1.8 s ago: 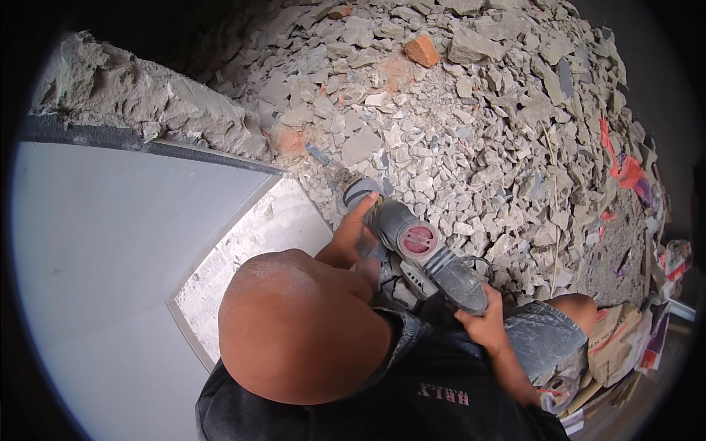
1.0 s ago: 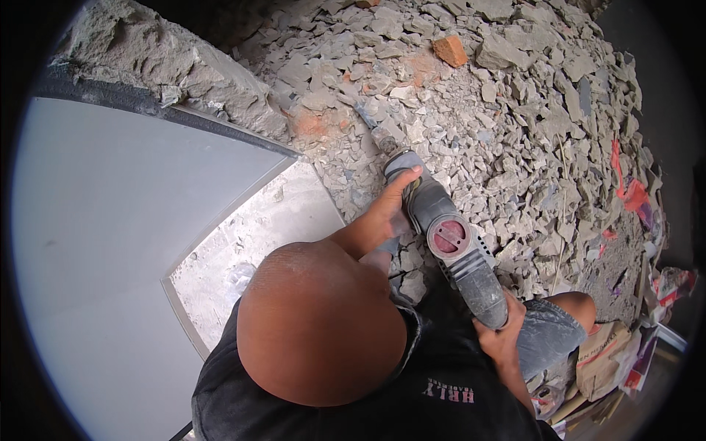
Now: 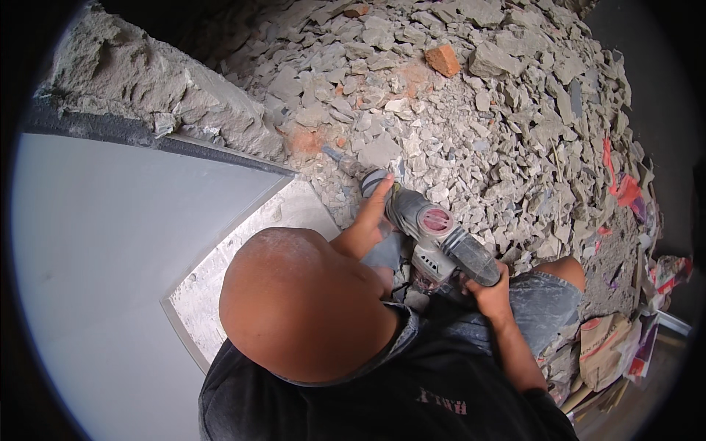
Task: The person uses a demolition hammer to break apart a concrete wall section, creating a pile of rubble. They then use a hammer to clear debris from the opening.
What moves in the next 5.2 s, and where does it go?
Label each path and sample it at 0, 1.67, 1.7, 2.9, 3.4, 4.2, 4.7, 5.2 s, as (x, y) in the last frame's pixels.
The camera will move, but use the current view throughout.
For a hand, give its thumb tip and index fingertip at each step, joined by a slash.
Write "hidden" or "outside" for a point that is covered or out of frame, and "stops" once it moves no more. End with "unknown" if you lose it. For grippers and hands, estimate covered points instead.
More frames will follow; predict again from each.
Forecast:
grey demolition hammer with red dial: (427, 226) (428, 220) (428, 220) (423, 220) (428, 209) (423, 241) (457, 201) (409, 258)
left hand: (389, 175)/(403, 185) (386, 169)/(401, 180) (386, 169)/(402, 179) (383, 170)/(395, 180) (385, 159)/(398, 170) (388, 187)/(405, 198) (429, 134)/(441, 147) (367, 200)/(403, 212)
right hand: (465, 280)/(475, 262) (463, 271)/(463, 258) (464, 271)/(463, 257) (451, 269)/(462, 260) (459, 249)/(472, 240) (462, 318)/(466, 295) (483, 297)/(487, 275) (461, 341)/(463, 311)

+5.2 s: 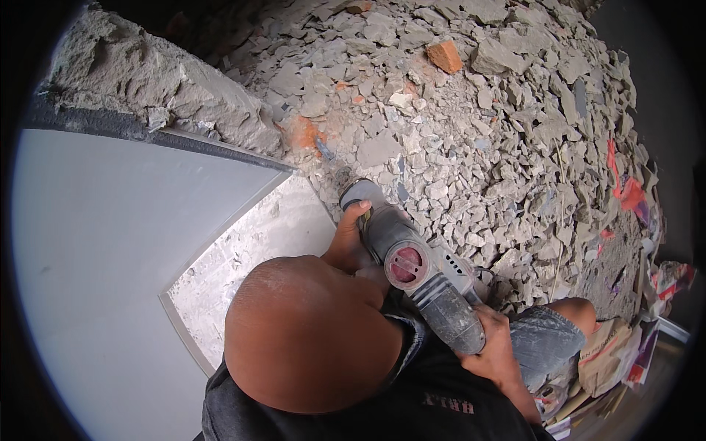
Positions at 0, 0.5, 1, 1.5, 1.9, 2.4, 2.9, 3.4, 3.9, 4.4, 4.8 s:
grey demolition hammer with red dial: (406, 259) (383, 250) (376, 246) (378, 228) (450, 219) (400, 210) (383, 196) (383, 191) (384, 190) (387, 182) (387, 180)
left hand: (365, 199)/(402, 212) (309, 190)/(352, 194) (305, 189)/(344, 191) (325, 176)/(357, 183) (438, 149)/(452, 162) (360, 157)/(386, 173) (344, 147)/(362, 157) (341, 141)/(362, 150) (342, 137)/(357, 140) stops
right hand: (457, 346)/(460, 316) (428, 324)/(425, 305) (414, 321)/(417, 308) (423, 305)/(420, 273) (462, 324)/(475, 298) (447, 289)/(448, 267) (419, 254)/(426, 235) (422, 231)/(424, 220) (428, 219)/(429, 215) (431, 217)/(429, 212) (430, 217)/(430, 207)

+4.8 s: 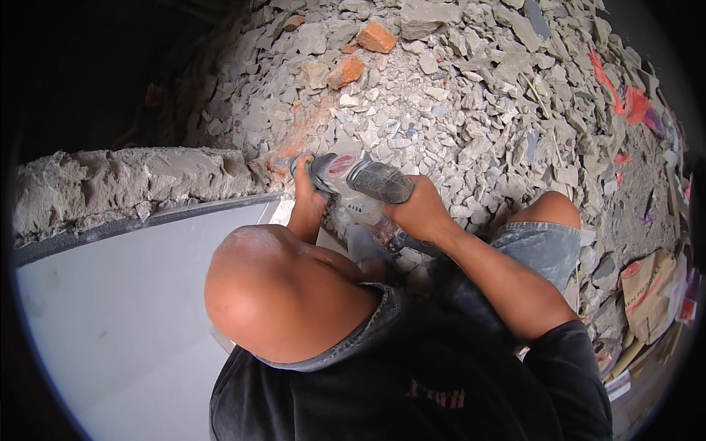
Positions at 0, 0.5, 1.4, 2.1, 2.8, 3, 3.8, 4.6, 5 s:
grey demolition hammer with red dial: (351, 182) (329, 185) (312, 200) (364, 256) (338, 227) (337, 225) (378, 248) (375, 326) (392, 334)
left hand: (309, 153)/(328, 151) (290, 162)/(312, 159) (282, 169)/(305, 169) (310, 216)/(344, 207) (277, 211)/(309, 190) (275, 210)/(308, 186) (333, 197)/(363, 201) (266, 243)/(306, 227) (326, 284)/(353, 277)
right hand: (387, 208)/(390, 197) (362, 220)/(362, 203) (339, 246)/(342, 229) (425, 331)/(409, 293) (407, 277)/(384, 247) (390, 277)/(376, 255) (443, 309)/(434, 277) (470, 383)/(466, 360) (464, 388)/(457, 373)

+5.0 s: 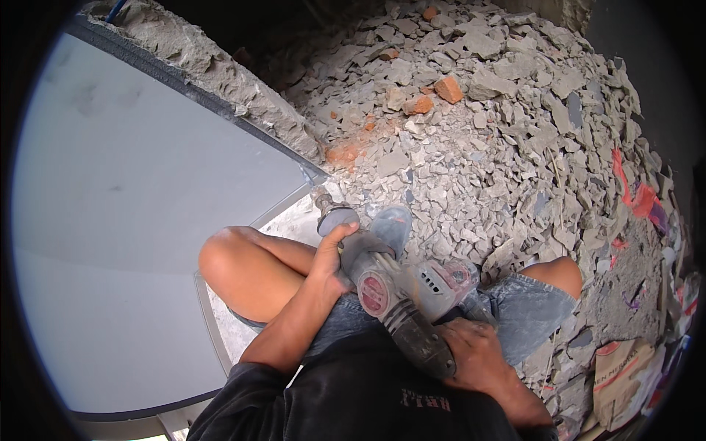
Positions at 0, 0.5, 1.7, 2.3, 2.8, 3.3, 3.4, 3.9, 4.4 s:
grey demolition hammer with red dial: (392, 281) (374, 262) (360, 242) (357, 222) (375, 241) (358, 222) (350, 217) (360, 203) (397, 221)
left hand: (355, 223)/(374, 234) (338, 202)/(350, 208) (321, 185)/(336, 192) (322, 164)/(334, 172) (348, 186)/(361, 195) (324, 173)/(339, 181) (318, 169)/(335, 177) (324, 150)/(336, 157) (363, 176)/(380, 185)
right hand: (437, 360)/(438, 333) (413, 342)/(416, 316) (387, 326)/(391, 292) (381, 298)/(384, 259) (408, 326)/(411, 281) (385, 295)/(387, 259) (373, 283)/(375, 252) (384, 251)/(389, 234) (451, 288)/(448, 247)

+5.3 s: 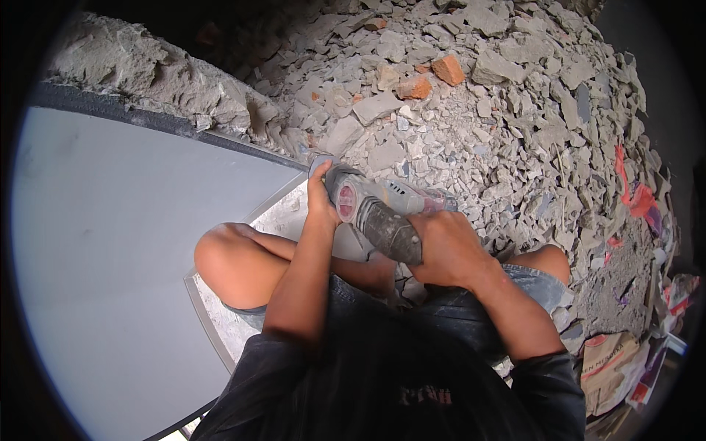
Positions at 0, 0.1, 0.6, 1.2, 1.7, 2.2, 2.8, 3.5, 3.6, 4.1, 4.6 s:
grey demolition hammer with red dial: (370, 204) (378, 199) (370, 207) (395, 200) (404, 180) (342, 141) (302, 119) (406, 225) (416, 234) (400, 231) (365, 210)
left hand: (331, 162)/(350, 166) (337, 157)/(356, 162) (321, 164)/(342, 165) (359, 159)/(378, 162) (359, 153)/(383, 153) (308, 133)/(325, 122) (278, 130)/(304, 117) (357, 179)/(379, 180) (373, 186)/(393, 189) (355, 188)/(377, 189) (323, 176)/(347, 178)
right hand: (417, 265)/(412, 232) (432, 254)/(427, 224) (407, 264)/(408, 237) (453, 251)/(448, 220) (489, 222)/(479, 187) (393, 140)/(387, 113) (315, 102)/(320, 104) (458, 274)/(457, 247) (463, 291)/(464, 261) (452, 291)/(449, 258) (385, 261)/(385, 250)

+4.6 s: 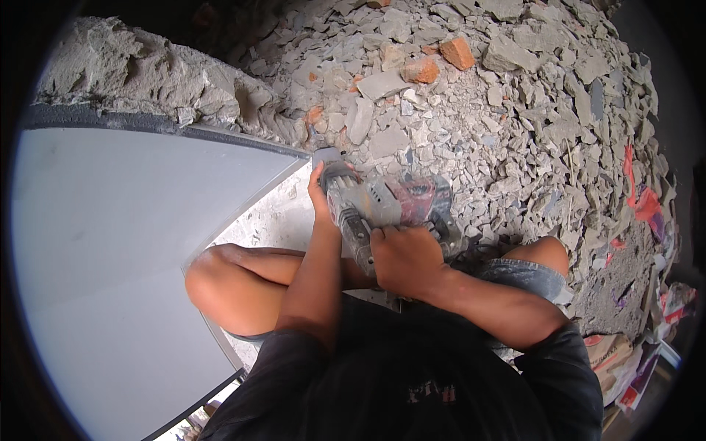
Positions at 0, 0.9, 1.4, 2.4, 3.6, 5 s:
grey demolition hammer with red dial: (366, 206) (396, 196) (385, 184) (391, 180) (391, 190) (403, 185)
left hand: (321, 168)/(347, 170) (347, 165)/(370, 163) (329, 153)/(352, 149) (344, 147)/(360, 146) (348, 155)/(364, 152) (357, 155)/(372, 151)
right hand: (388, 263)/(388, 252) (447, 240)/(438, 222) (422, 222)/(419, 209) (439, 220)/(432, 205) (445, 238)/(438, 211) (456, 228)/(451, 199)

